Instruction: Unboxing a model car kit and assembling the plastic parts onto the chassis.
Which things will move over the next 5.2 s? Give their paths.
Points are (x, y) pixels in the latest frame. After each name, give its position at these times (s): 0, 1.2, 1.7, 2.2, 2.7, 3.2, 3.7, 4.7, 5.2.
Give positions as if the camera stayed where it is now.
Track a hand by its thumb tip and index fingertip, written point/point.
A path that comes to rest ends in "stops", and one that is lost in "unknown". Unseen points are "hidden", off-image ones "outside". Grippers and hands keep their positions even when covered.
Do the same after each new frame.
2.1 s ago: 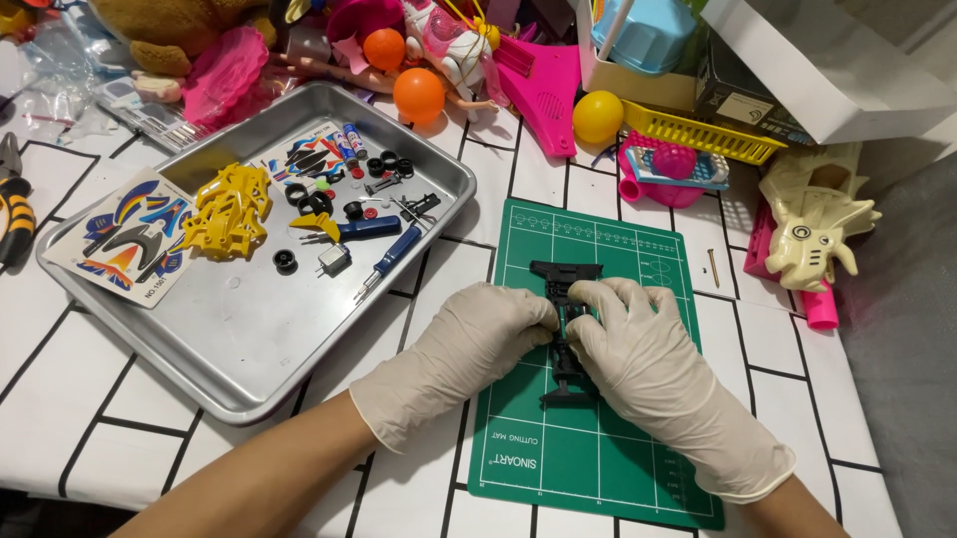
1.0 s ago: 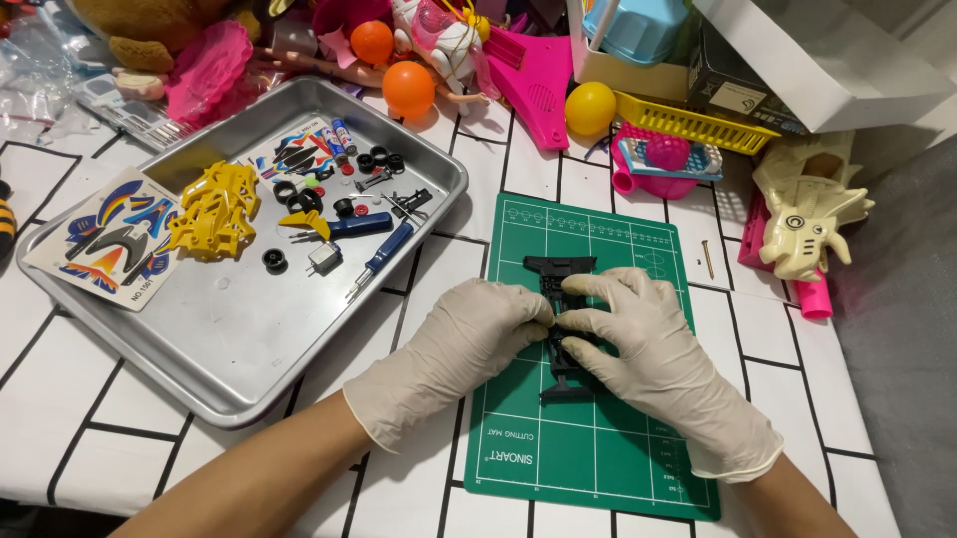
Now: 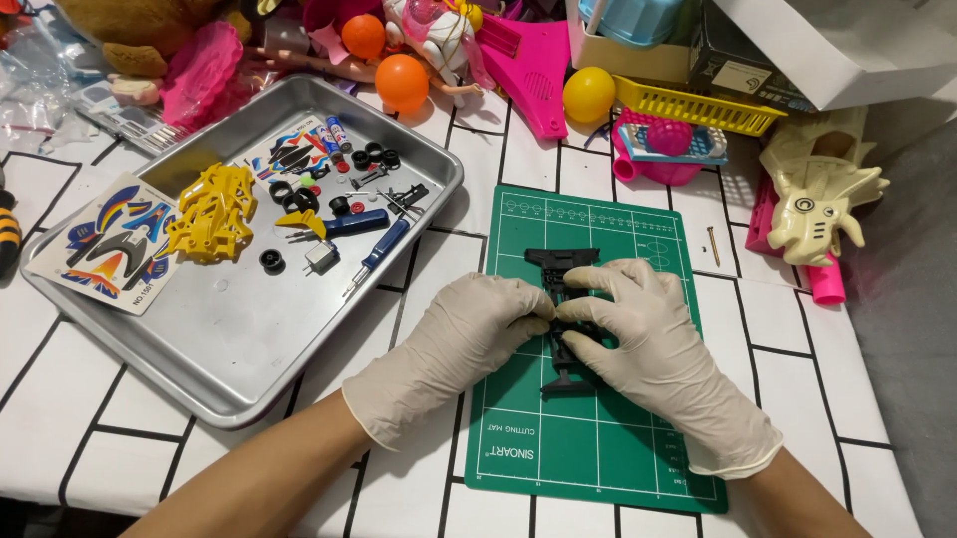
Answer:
left hand: (544, 321)/(549, 318) (547, 325)/(551, 320) (551, 325)/(561, 309) (569, 333)/(576, 309) (585, 328)/(584, 307) (563, 302)/(568, 245) (565, 319)/(564, 250) (574, 331)/(569, 264) (576, 331)/(570, 268)
right hand: (569, 332)/(562, 318) (576, 329)/(565, 306) (602, 351)/(583, 319) (577, 338)/(575, 316) (577, 319)/(577, 311) (607, 273)/(605, 265) (587, 286)/(587, 282) stops

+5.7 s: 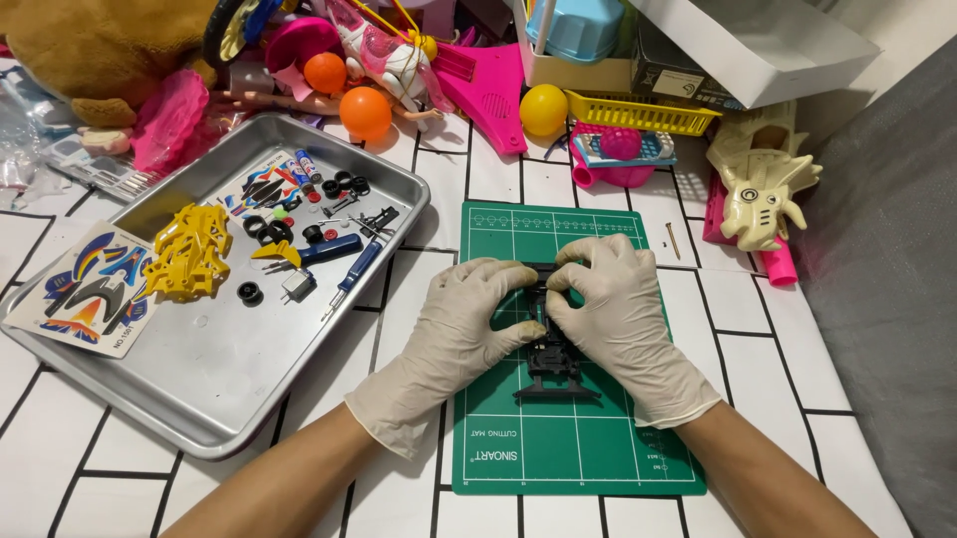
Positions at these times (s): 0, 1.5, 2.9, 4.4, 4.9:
left hand: (547, 333)/(538, 275) (539, 327)/(541, 280) (346, 190)/(345, 167) (332, 220)/(325, 217) (256, 223)/(268, 210)
right hand: (555, 290)/(557, 291) (556, 284)/(554, 279) (599, 264)/(596, 237) (594, 268)/(588, 246) (594, 267)/(587, 249)

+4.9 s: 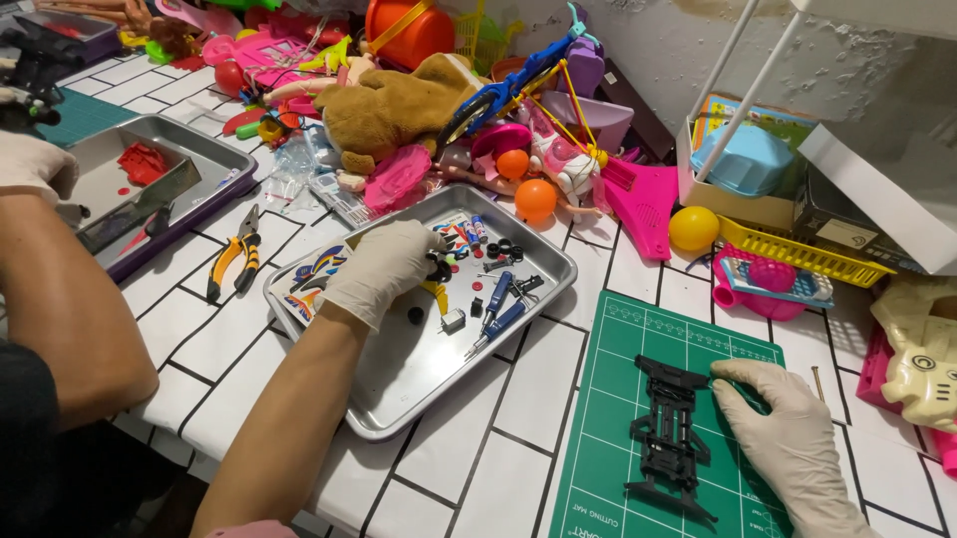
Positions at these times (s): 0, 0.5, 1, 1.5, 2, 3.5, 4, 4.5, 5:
left hand: (427, 266)/(437, 258) (421, 280)/(440, 276) (434, 277)/(453, 273) (417, 252)/(400, 237) (411, 296)/(391, 266) (481, 346)/(512, 302) (488, 314)/(522, 281) (500, 289)/(515, 285) (491, 285)/(491, 289)

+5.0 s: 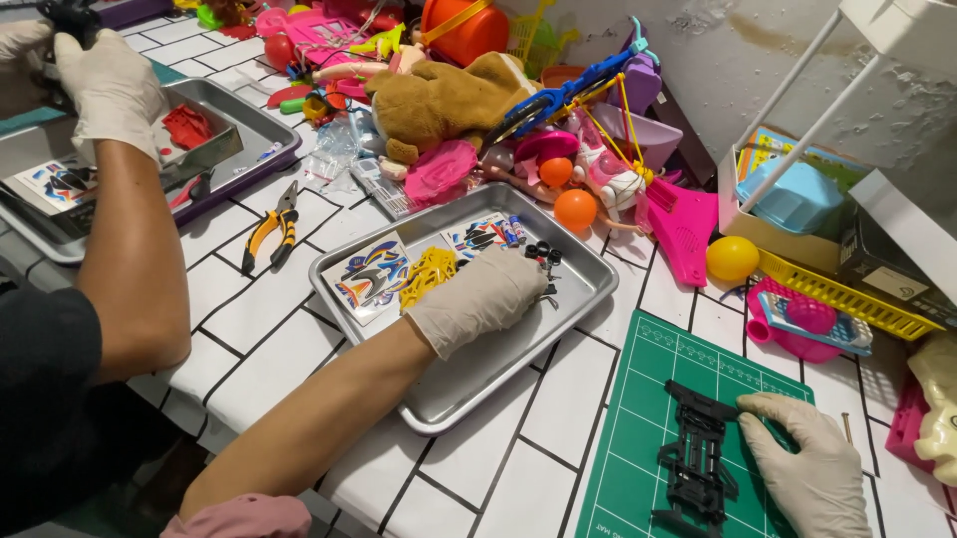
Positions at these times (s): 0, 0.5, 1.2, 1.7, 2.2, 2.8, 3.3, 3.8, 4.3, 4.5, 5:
small metal contact piece: hidden hidden hidden (727, 446) (723, 461) (709, 460) (705, 477) (693, 480) stops
left hand: (524, 291)/(523, 294) (529, 297)/(531, 305) (635, 335)/(647, 334) (712, 434)/(722, 443) (690, 455)/(704, 458) (704, 436)/(704, 445) outside/(705, 420) outside/(700, 433) outside/(702, 434) outside/(699, 434) outside/(685, 442)
right hand: (745, 421)/(739, 401) (743, 420)/(739, 399) (774, 424)/(778, 396) (722, 470)/(728, 453) (708, 466)/(709, 464) (732, 472)/(732, 472) (723, 489)/(721, 486) (712, 488)/(710, 488) (710, 486)/(709, 485) (709, 486)/(711, 484) (713, 495)/(708, 491)

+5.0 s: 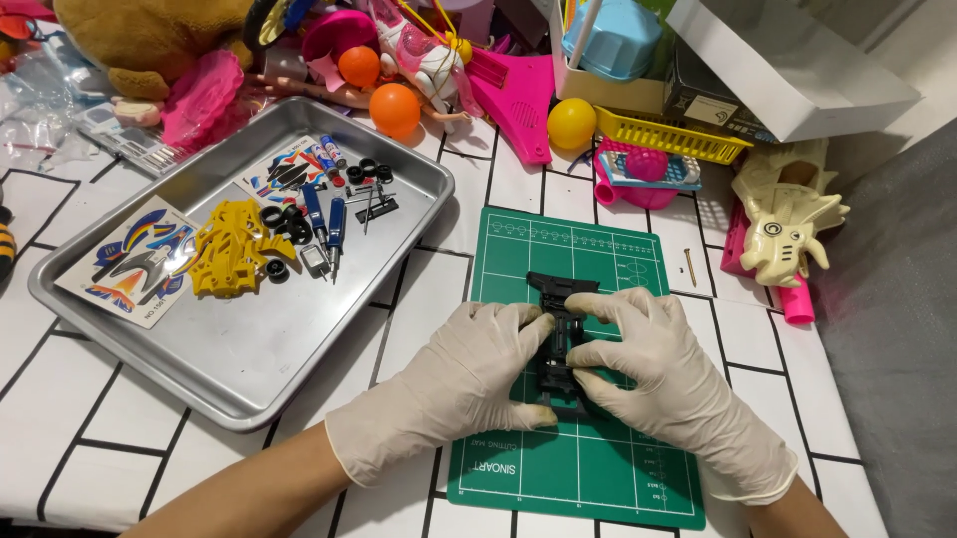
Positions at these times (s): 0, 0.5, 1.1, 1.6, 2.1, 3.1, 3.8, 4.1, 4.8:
left hand: (554, 428)/(546, 329) (550, 425)/(546, 324) (552, 426)/(542, 330) (552, 427)/(541, 334) (551, 427)/(544, 327) (557, 425)/(535, 342) (487, 246)/(499, 232) (372, 148)/(380, 139) (392, 208)/(416, 211)
right hand: (578, 369)/(573, 367) (569, 365)/(566, 367) (578, 355)/(568, 342) (575, 364)/(569, 354) (579, 364)/(569, 356) (588, 361)/(576, 354) (618, 322)/(617, 282) (660, 288)/(638, 275) (630, 293)/(630, 258)

